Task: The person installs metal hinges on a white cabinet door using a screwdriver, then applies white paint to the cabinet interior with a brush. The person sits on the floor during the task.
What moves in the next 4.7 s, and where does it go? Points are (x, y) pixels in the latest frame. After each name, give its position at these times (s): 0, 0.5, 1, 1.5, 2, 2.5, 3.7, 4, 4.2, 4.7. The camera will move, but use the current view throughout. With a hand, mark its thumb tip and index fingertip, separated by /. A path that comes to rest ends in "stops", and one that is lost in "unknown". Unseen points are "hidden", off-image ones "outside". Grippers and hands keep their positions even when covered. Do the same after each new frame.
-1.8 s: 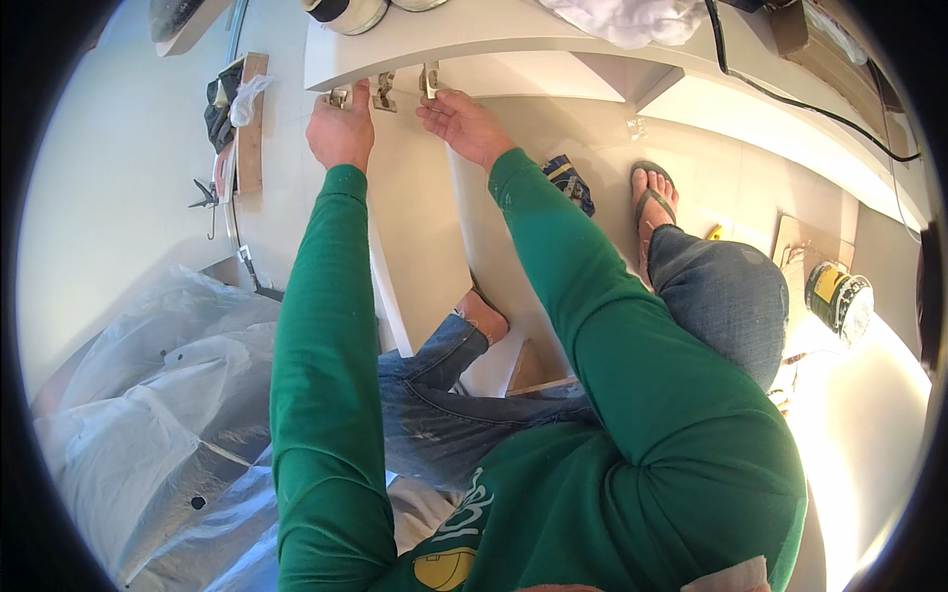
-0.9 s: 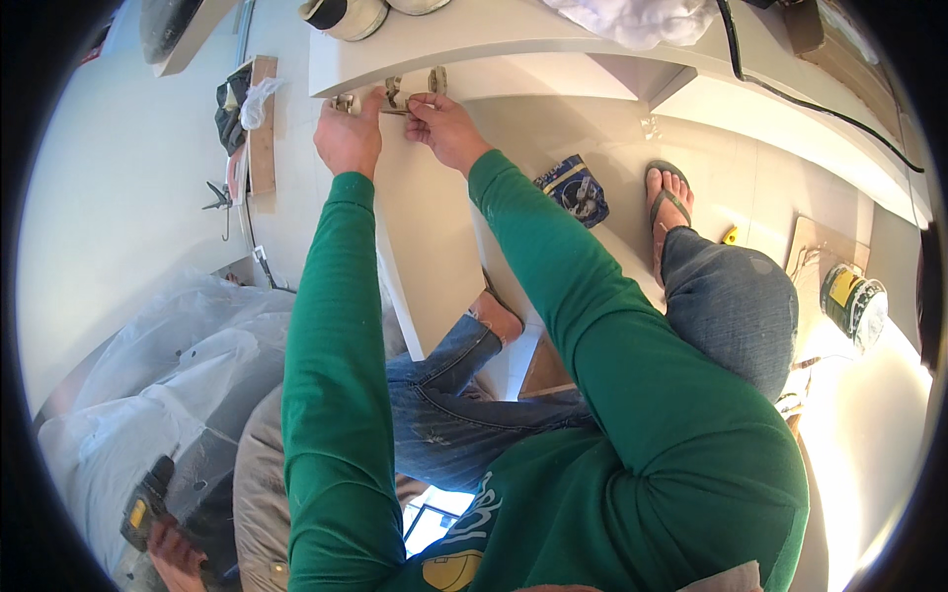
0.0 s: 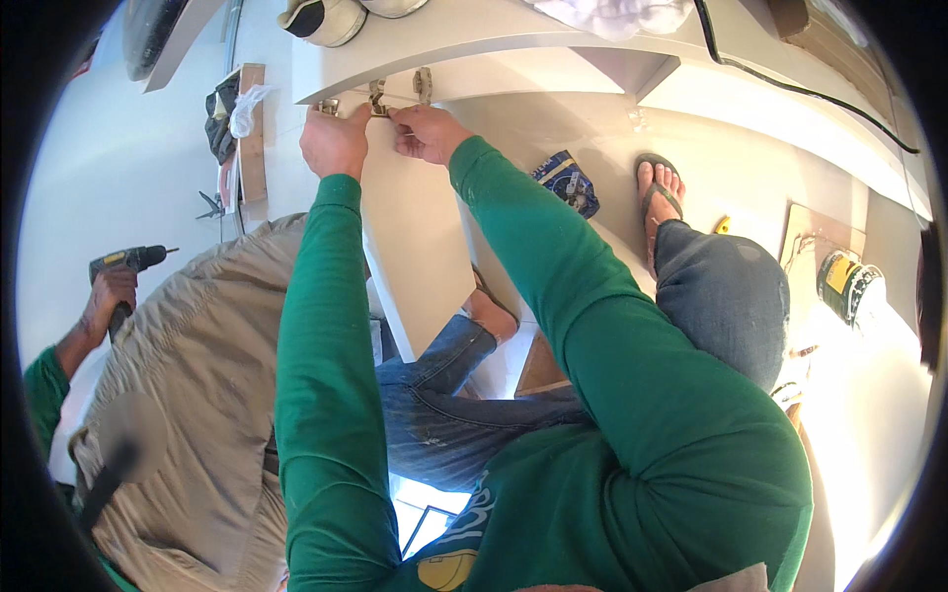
white cabinet door: (415, 237) (408, 239) (412, 235) (412, 235) (406, 237) (408, 240) (405, 295) stops
bunch of metal hinge covers: (327, 107) (328, 107) (326, 109) (329, 108) (331, 106) (332, 106) (305, 153) (315, 215) (319, 241) (302, 272)
left hand: (367, 109)/(326, 111) (369, 108)/(328, 110) (370, 113)/(333, 113) (371, 114)/(327, 110) (371, 112)/(330, 111) (369, 109)/(331, 110) (317, 123)/(328, 136) (289, 193)/(328, 185) (291, 230)/(320, 208) (316, 247)/(330, 242)
right hand: (390, 112)/(395, 119) (393, 113)/(392, 112) (391, 113)/(390, 112) (389, 120)/(388, 111) (388, 114)/(394, 112) (390, 102)/(398, 109) (385, 147)/(387, 121) (325, 231)/(322, 203) (337, 259)/(328, 238) (398, 199)/(391, 176)

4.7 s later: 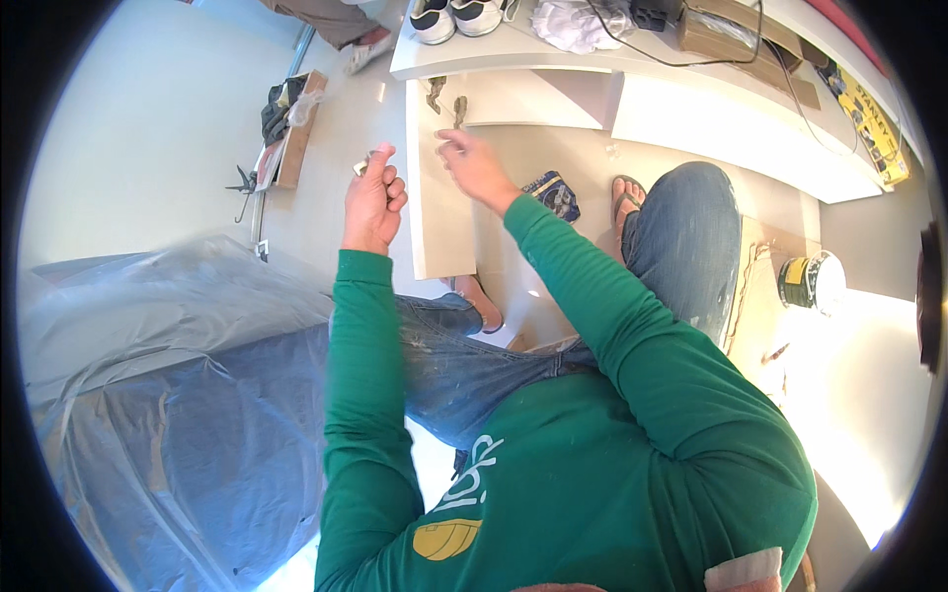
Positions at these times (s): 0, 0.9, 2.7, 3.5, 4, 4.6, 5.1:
bunch of metal hinge covers: (363, 167) (421, 210) (401, 167) (396, 156) (385, 154) (395, 133) (399, 135)
small metal hinge cover: hidden hidden hidden hidden (421, 149) (427, 141) (476, 133)
left hand: (385, 147)/(390, 155) (433, 216)/(414, 216) (375, 142)/(408, 141) (371, 145)/(400, 139) (415, 143)/(405, 161) (420, 129)/(413, 144) (415, 128)/(415, 136)
right hand: (442, 149)/(437, 139) (442, 121)/(441, 115) (434, 133)/(420, 144) (405, 144)/(406, 147) (427, 148)/(423, 138) (436, 142)/(428, 138) (476, 137)/(472, 137)

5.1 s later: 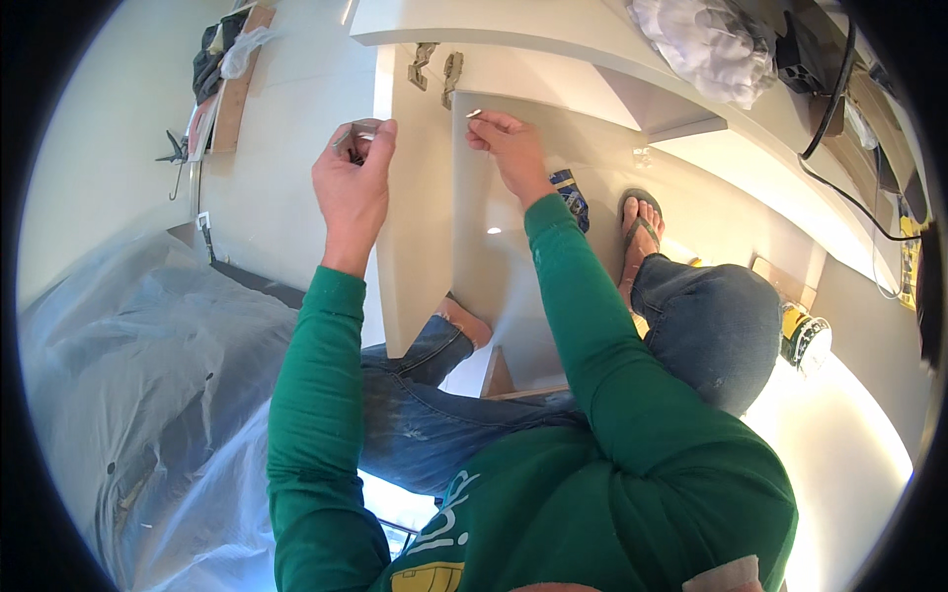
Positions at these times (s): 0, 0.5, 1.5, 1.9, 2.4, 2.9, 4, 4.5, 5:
small metal hinge cover: (474, 114) (449, 106) (447, 104) (449, 100) (450, 105) (451, 107) (454, 110) (452, 105) (449, 102)
right hand: (474, 121)/(467, 117) (450, 109)/(451, 107) (449, 104)/(450, 107) (452, 99)/(445, 100) (453, 108)/(449, 113) (453, 125)/(458, 106) (458, 111)/(453, 110) (458, 103)/(452, 105) (453, 101)/(445, 108)

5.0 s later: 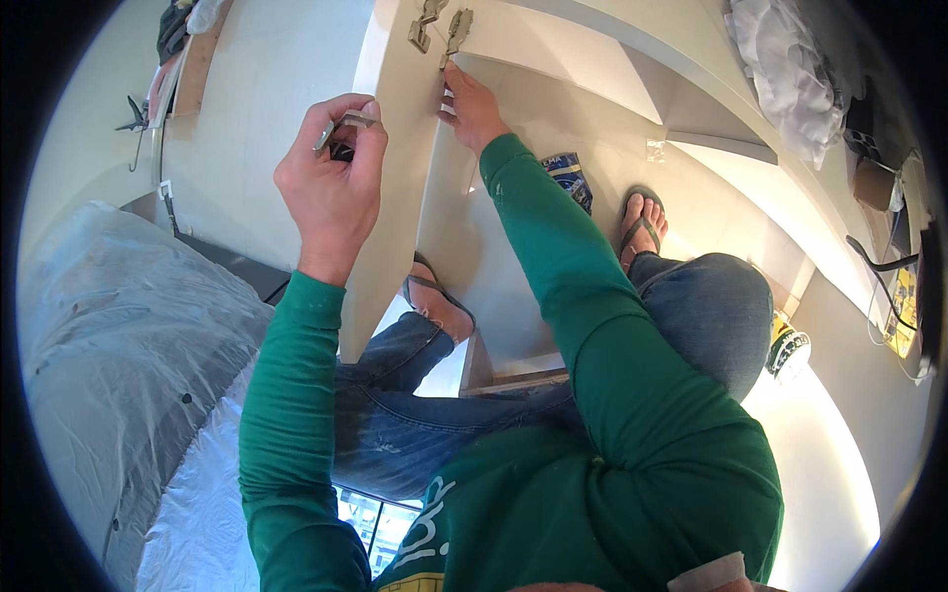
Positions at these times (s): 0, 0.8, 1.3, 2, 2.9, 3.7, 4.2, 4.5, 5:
white cabinet door: (398, 189) (390, 183) (391, 185) (402, 201) (312, 108) (312, 108) (312, 108) (312, 108) (392, 184)
bunch of metal hinge covers: (342, 133) (350, 129) (356, 128) (352, 125) (372, 134) (344, 175) (330, 141) (276, 139) (315, 156)
narrow metal hinge cover: hidden hidden hidden hidden hidden (341, 179) (476, 22) (512, 48) (487, 44)
left hand: (372, 113)/(365, 104) (376, 114)/(368, 101) (377, 108)/(372, 100) (378, 117)/(370, 99) (291, 110)/(365, 70) (220, 170)/(354, 54) (247, 144)/(339, 87) (298, 105)/(344, 118) (329, 139)/(331, 141)
right hand: (450, 64)/(438, 71) (450, 64)/(449, 70) (452, 58)/(445, 71) (442, 73)/(428, 100) (393, 169)/(384, 82) (405, 213)/(379, 159) (488, 35)/(472, 22) (514, 56)/(510, 46) (490, 39)/(487, 34)

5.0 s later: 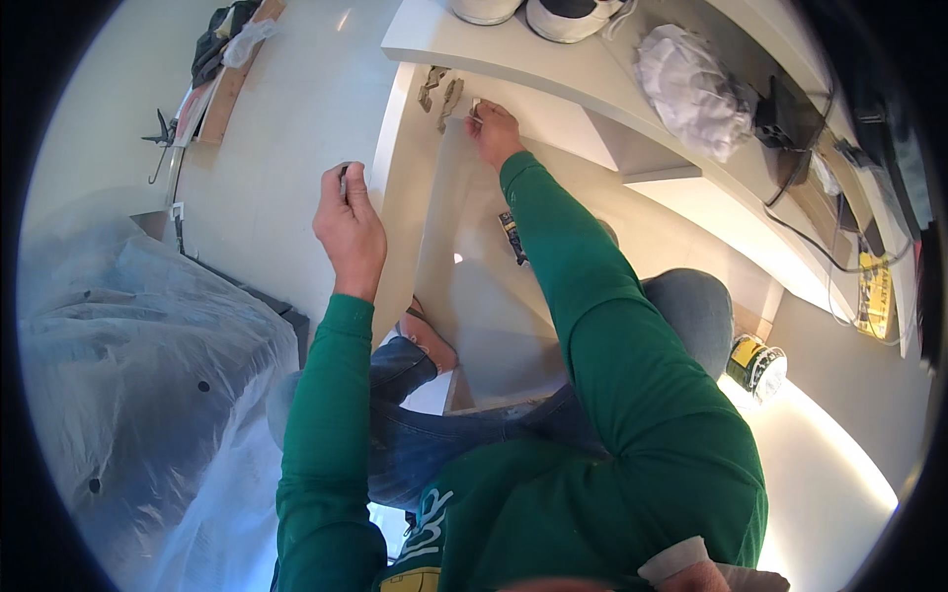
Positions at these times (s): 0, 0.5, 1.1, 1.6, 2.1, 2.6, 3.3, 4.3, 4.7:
right hand: (478, 105)/(475, 101) (469, 101)/(466, 95) stops

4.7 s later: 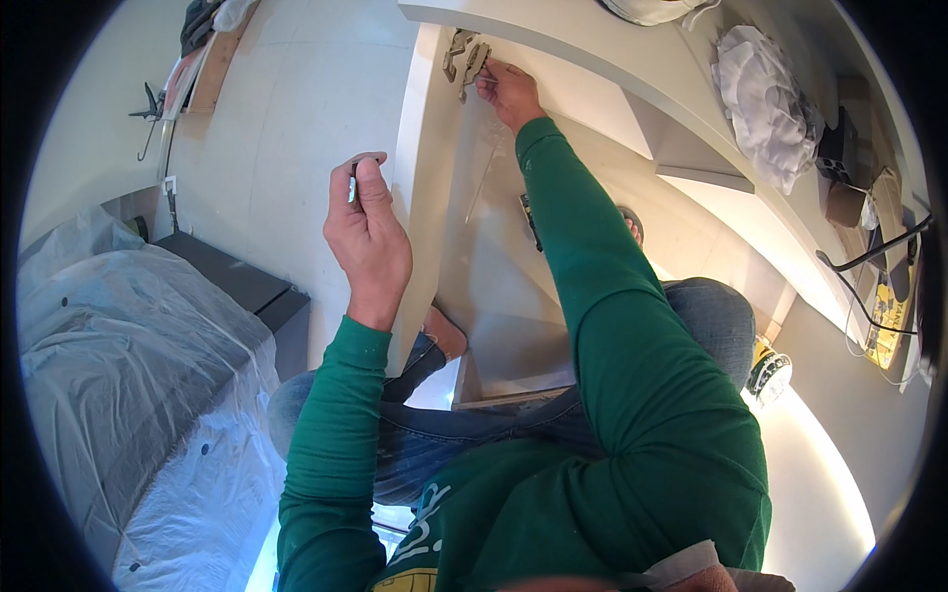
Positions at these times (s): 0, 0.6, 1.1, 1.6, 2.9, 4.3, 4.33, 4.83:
white cabinet door: (422, 200) (423, 200) (424, 199) (426, 202) (431, 207) (545, 265) stops
bunch of metal hinge covers: (353, 186) (353, 185) (352, 187) (352, 180) (379, 140) (498, 365) (503, 365) (573, 344)
blue printed plastic pouch: (530, 222) (530, 222) hidden hidden (589, 268) hidden hidden hidden
yellow and black utility knife: hidden hidden hidden hidden hidden (641, 278) (638, 276) (789, 266)
left hand: (368, 164)/(383, 164) (369, 163)/(383, 163) (367, 164)/(382, 165) (366, 159)/(380, 159) (396, 137)/(412, 143) (524, 330)/(518, 346) (532, 327)/(525, 343) (597, 327)/(587, 345)
right hand: (488, 60)/(483, 66) (488, 59)/(485, 66) (474, 68)/(476, 74) (478, 67)/(472, 57) (576, 198)/(562, 181) (623, 294)/(634, 295) (623, 294)/(633, 294) (776, 275)/(799, 264)

